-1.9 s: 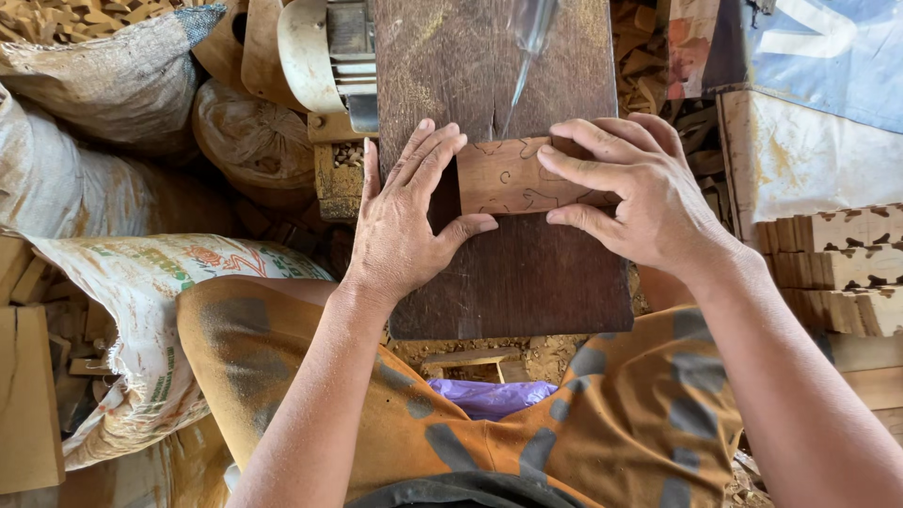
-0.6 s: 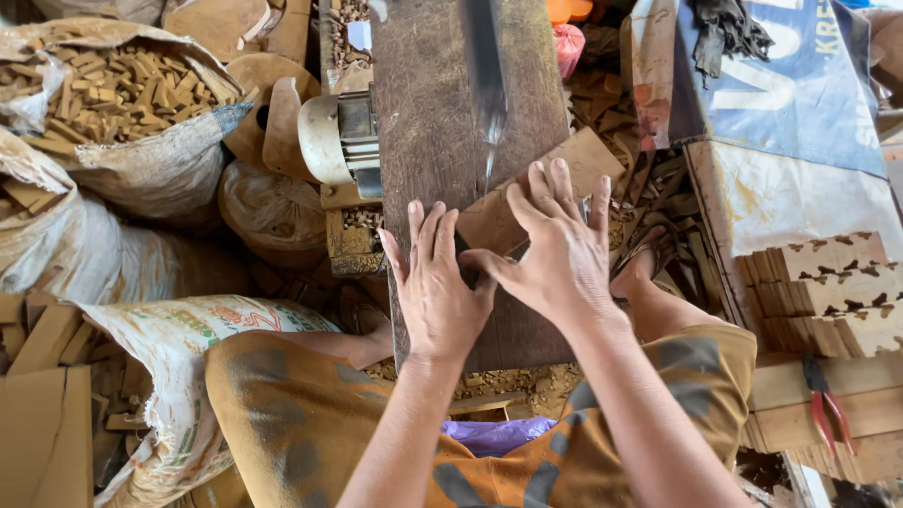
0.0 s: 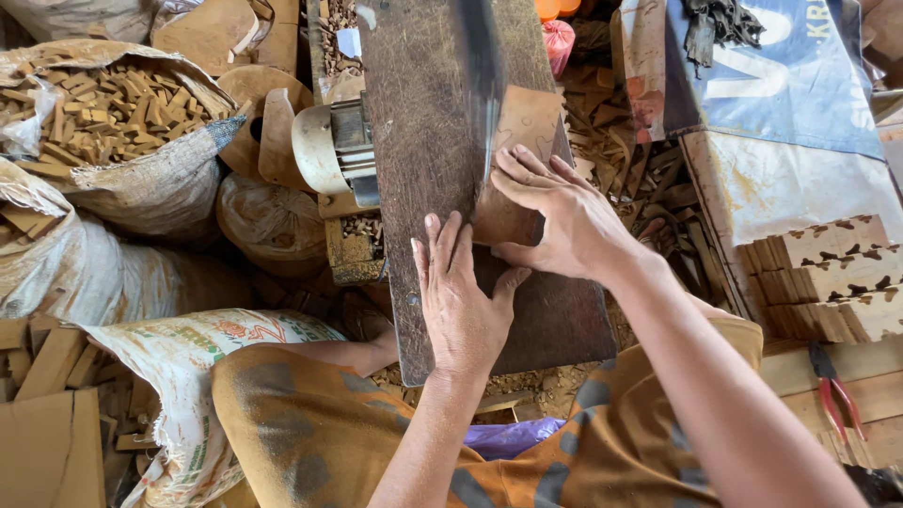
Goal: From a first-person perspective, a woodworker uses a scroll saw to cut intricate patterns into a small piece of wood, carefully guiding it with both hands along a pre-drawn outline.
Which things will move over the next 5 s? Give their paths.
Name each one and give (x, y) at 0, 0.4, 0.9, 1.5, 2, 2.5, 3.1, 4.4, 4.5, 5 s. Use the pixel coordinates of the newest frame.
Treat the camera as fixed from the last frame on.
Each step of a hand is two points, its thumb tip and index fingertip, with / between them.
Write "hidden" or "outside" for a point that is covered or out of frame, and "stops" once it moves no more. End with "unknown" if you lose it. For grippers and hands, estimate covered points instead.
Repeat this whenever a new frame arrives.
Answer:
wooden board with drawn pattern: (516, 167) (505, 160) (494, 151) (489, 154) (483, 148) (453, 150) (429, 174) (634, 172) (622, 259) (549, 312)
left hand: (527, 274)/(470, 229) (520, 268)/(481, 231) (442, 218)/(448, 196) (483, 171)/(435, 121) (474, 168)/(428, 119) (472, 178)/(432, 103) (471, 200)/(447, 144) (295, 265)/(280, 246) (342, 257)/(327, 232) (461, 199)/(477, 194)
right hand: (494, 248)/(492, 166) (498, 245)/(478, 164) (505, 243)/(477, 167) (498, 232)/(496, 169) (475, 225)/(521, 170) (486, 225)/(498, 151) (479, 222)/(466, 151) (686, 252)/(706, 196) (694, 335)/(711, 272) (627, 378)/(634, 318)

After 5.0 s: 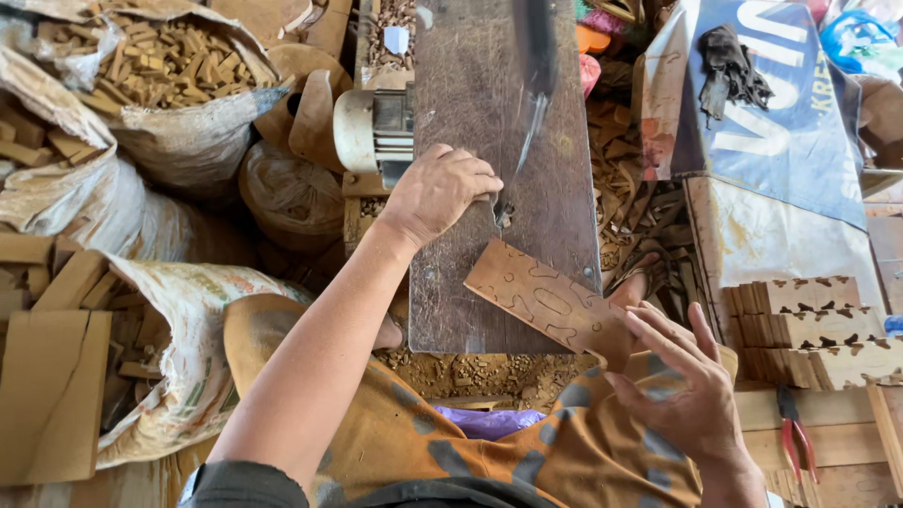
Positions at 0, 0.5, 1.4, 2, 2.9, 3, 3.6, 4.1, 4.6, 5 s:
wooden board with drawn pattern: (550, 303) (515, 280) (452, 240) (454, 229) (460, 242) (463, 249) (514, 268) (538, 263) (539, 258) (546, 249)
left hand: (484, 192)/(499, 190) (239, 433)/(246, 428) (426, 270)/(409, 213) (428, 256)/(411, 205) (431, 284)/(413, 229) (430, 308)/(416, 243) (488, 341)/(485, 307) (541, 339)/(533, 310) (547, 336)/(536, 306) (560, 329)/(544, 301)

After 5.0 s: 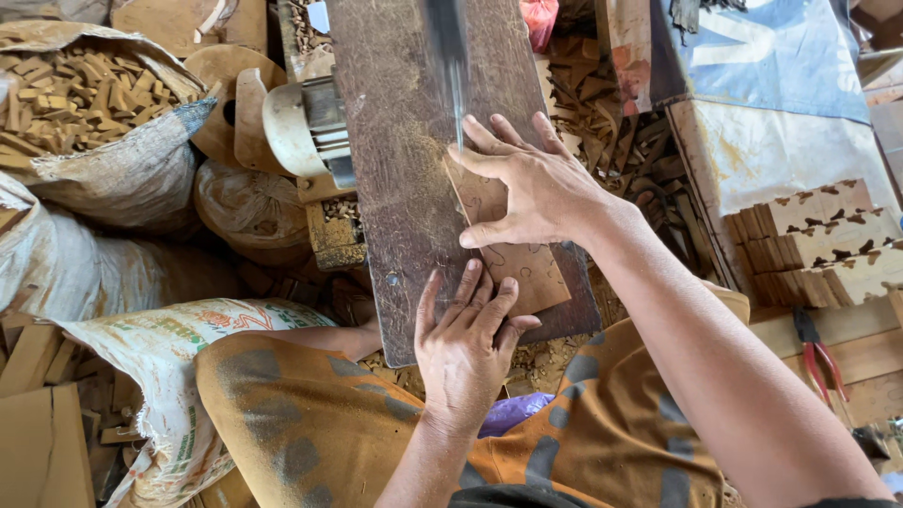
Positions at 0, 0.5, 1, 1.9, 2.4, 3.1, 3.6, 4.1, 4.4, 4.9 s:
wooden board with drawn pattern: (508, 229) (520, 209) (518, 175) (506, 144) (556, 210) (515, 231) (517, 203) (518, 193) (521, 181) (511, 152)
small dark wood offcut: hidden hidden hidden (447, 174) (308, 271) hidden hidden hidden hidden hidden
left hand: (539, 314)/(515, 287) (438, 207)/(433, 188) (439, 172)/(439, 178) (441, 175)/(431, 182) (313, 282)/(301, 270) (359, 326)/(332, 280) (467, 246)/(434, 177) (469, 237)/(435, 174) (486, 240)/(434, 182) (485, 237)/(438, 196)
right hand: (463, 249)/(447, 148) (478, 234)/(435, 150) (490, 220)/(467, 139) (494, 179)/(489, 128) (547, 245)/(551, 200) (520, 270)/(510, 226) (507, 240)/(493, 188) (507, 231)/(495, 177) (486, 229)/(493, 167) (453, 226)/(481, 148)

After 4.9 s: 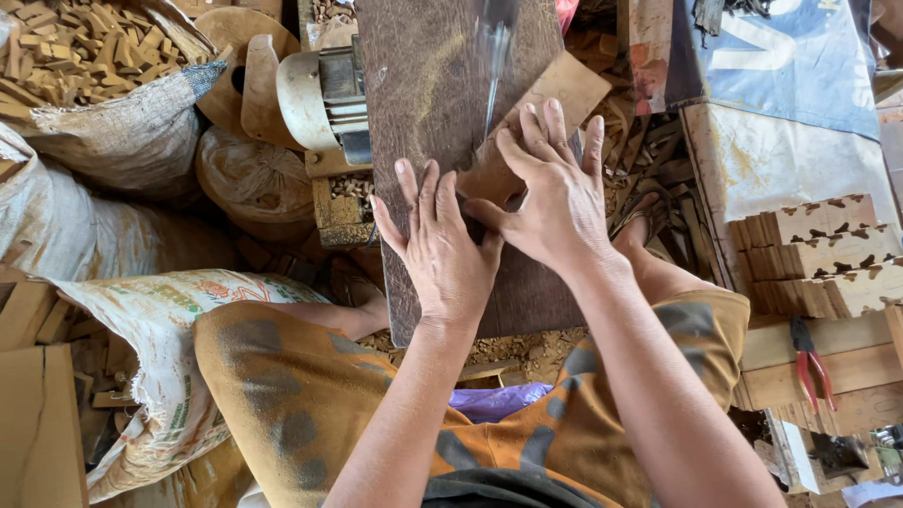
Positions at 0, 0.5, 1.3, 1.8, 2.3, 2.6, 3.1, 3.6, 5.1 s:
wooden board with drawn pattern: (531, 138) (504, 112) (492, 104) (455, 113) (425, 136) (421, 134) (368, 180) (420, 222) (432, 197)
left hand: (497, 223)/(453, 178) (455, 143)/(439, 123) (476, 132)/(419, 60) (468, 156)/(445, 64) (466, 159)/(434, 100) (463, 161)/(430, 100) (389, 220)/(363, 154) (437, 256)/(387, 183) (438, 234)/(394, 167)
right hand: (466, 209)/(500, 132) (494, 209)/(484, 135) (469, 191)/(524, 126) (486, 190)/(490, 101) (489, 188)/(466, 105) (493, 187)/(462, 107) (566, 168)/(574, 136) (495, 251)/(504, 208) (499, 213)/(502, 169)

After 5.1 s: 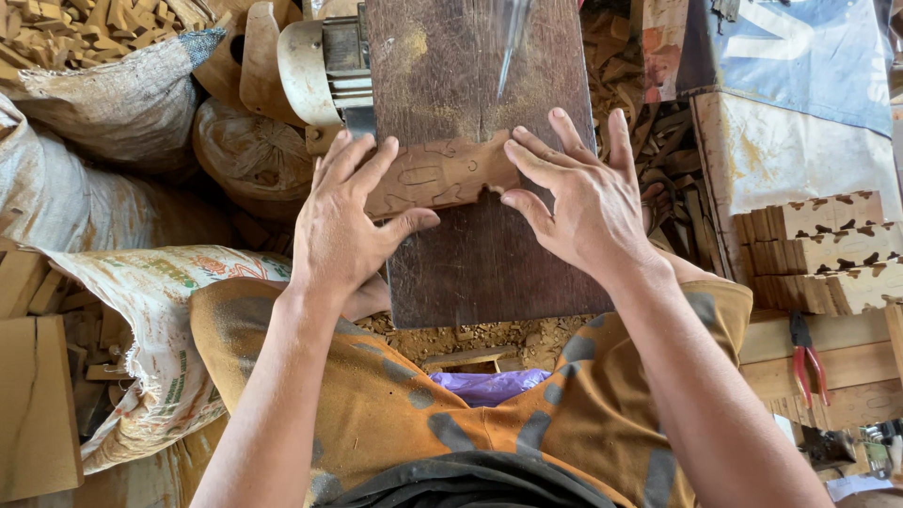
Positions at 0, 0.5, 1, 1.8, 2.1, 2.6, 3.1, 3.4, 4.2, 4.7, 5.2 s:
wooden board with drawn pattern: (435, 175) (468, 215) (519, 213) (557, 182) (557, 144) (549, 134) (570, 117) (558, 201) (498, 182) (498, 177) (500, 174)
left hand: (441, 213)/(397, 142) (422, 314)/(434, 233) (536, 309)/(513, 266) (471, 128)/(462, 130) (475, 136)/(464, 150) (474, 135)/(459, 155) (437, 135)/(431, 141) (394, 205)/(372, 179) (483, 222)/(440, 150) (483, 214)/(442, 145) (479, 213)/(442, 144)
right hand: (504, 194)/(508, 148) (541, 173)/(501, 125) (476, 208)/(492, 114) (506, 200)/(466, 105) (526, 176)/(517, 92) (529, 165)/(524, 100) (536, 158)/(541, 96) (541, 241)/(549, 182) (492, 216)/(530, 155) (492, 209)/(530, 149) (494, 208)/(530, 150)

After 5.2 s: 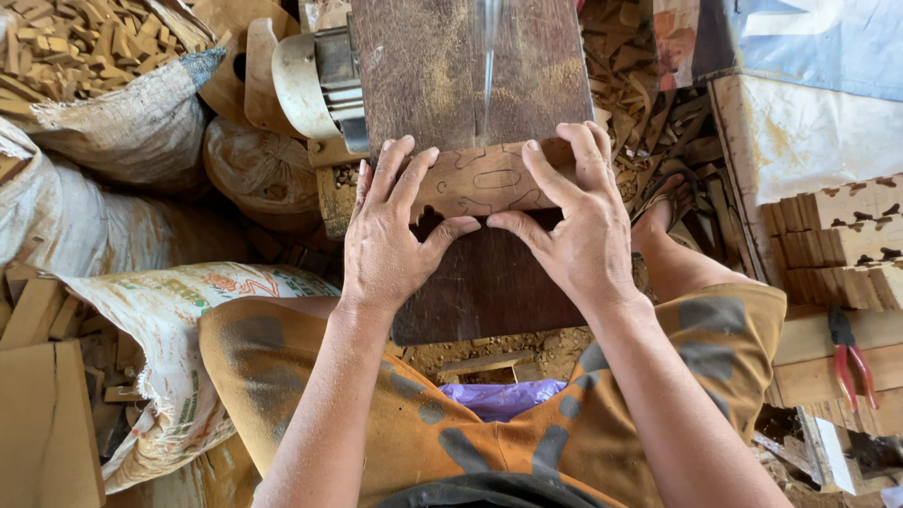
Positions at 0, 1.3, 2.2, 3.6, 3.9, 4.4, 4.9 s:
wooden board with drawn pattern: (494, 179) (505, 170) (508, 148) (493, 148) (494, 134) (481, 110) (480, 117)
left hand: (474, 222)/(432, 152) (483, 251)/(462, 196) (524, 234)/(491, 201) (485, 226)/(464, 183) (504, 220)/(473, 184) (522, 209)/(489, 179) (435, 108)/(444, 90)
right hand: (490, 216)/(523, 153) (513, 118)/(484, 81) (478, 102)/(443, 76) (496, 88)/(474, 47) (481, 83)/(455, 35) (511, 182)/(510, 175) (471, 215)/(502, 167)

